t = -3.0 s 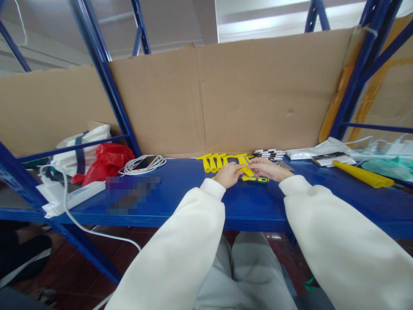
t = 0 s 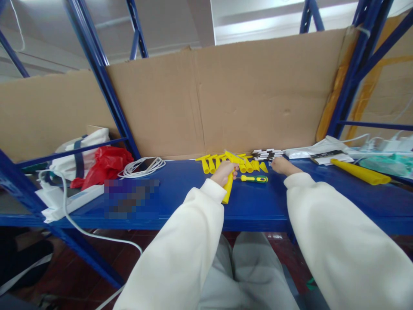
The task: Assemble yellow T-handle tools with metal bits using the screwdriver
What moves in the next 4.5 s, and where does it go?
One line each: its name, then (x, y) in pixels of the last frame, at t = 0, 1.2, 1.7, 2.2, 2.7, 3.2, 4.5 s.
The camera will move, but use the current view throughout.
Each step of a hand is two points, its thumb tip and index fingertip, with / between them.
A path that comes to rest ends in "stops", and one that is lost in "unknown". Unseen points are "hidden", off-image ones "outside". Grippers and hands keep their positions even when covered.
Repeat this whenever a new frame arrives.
green and yellow screwdriver: (254, 179) (254, 179) (254, 179) (254, 179) (251, 172) (259, 152) (255, 151)

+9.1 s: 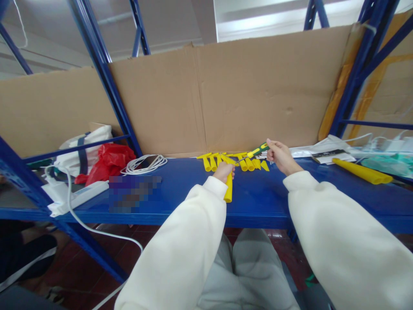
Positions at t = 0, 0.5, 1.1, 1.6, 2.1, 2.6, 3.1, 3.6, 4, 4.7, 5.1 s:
green and yellow screwdriver: (258, 150) (258, 149) (258, 149) (258, 149) (258, 150) (257, 149) (256, 149) (257, 150) (257, 150) (265, 155) (257, 158)
right hand: (263, 137)/(269, 145) (262, 138)/(270, 146) (261, 138)/(266, 145) (262, 138)/(269, 145) (263, 137)/(267, 145) (262, 139)/(265, 144) (263, 138)/(266, 146) (261, 137)/(268, 147) (261, 136)/(268, 147) (266, 137)/(277, 146) (261, 145)/(267, 151)

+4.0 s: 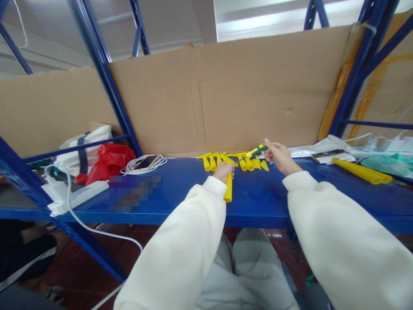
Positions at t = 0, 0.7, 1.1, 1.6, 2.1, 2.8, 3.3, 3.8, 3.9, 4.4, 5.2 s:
yellow T-handle tool: (229, 179) (230, 178) (230, 178) (230, 179) (230, 180) (234, 171) (237, 164) (242, 166) stops
green and yellow screwdriver: (257, 150) (264, 155) (257, 158) (248, 168) (244, 171) stops
right hand: (261, 136)/(268, 147) (265, 137)/(277, 146) (260, 145)/(267, 151) (254, 160)/(254, 166) (250, 166)/(252, 171) (276, 165)/(272, 160) (274, 167)/(267, 163) (270, 168)/(270, 169) (270, 168)/(270, 169) (248, 165)/(250, 166) (248, 167)/(248, 166)

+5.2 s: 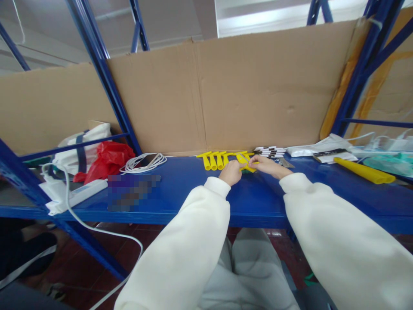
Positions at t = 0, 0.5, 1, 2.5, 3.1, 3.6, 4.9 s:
yellow T-handle tool: (244, 164) (241, 160) (244, 161) (241, 174) stops
left hand: (238, 170)/(247, 165) (237, 167)/(245, 162) (237, 170)/(248, 159) (249, 174)/(249, 153) (248, 173)/(248, 153) (248, 172)/(247, 150) (252, 168)/(249, 148)
right hand: (249, 166)/(249, 165) (247, 162)/(243, 159) (250, 159)/(243, 159) (279, 164)/(278, 164) (275, 164)/(272, 166) (248, 152)/(251, 155) (249, 149)/(248, 149)

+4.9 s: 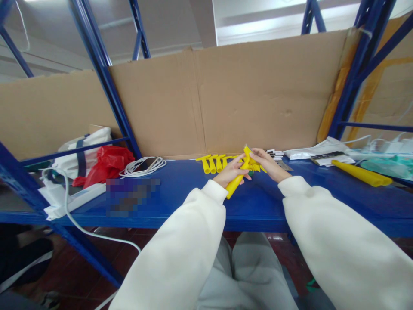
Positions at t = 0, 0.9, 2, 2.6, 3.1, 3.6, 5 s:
yellow T-handle tool: (239, 176) (231, 173) (232, 178) stops
green and yellow screwdriver: hidden (244, 174) (258, 154) stops
left hand: (250, 172)/(247, 151) (237, 164)/(230, 153) (237, 170)/(231, 158) stops
right hand: (247, 152)/(246, 152) (249, 178)/(247, 172) (262, 143)/(268, 146) (264, 143)/(268, 147) (264, 142)/(268, 147) (264, 143)/(268, 148) (265, 136)/(267, 149)

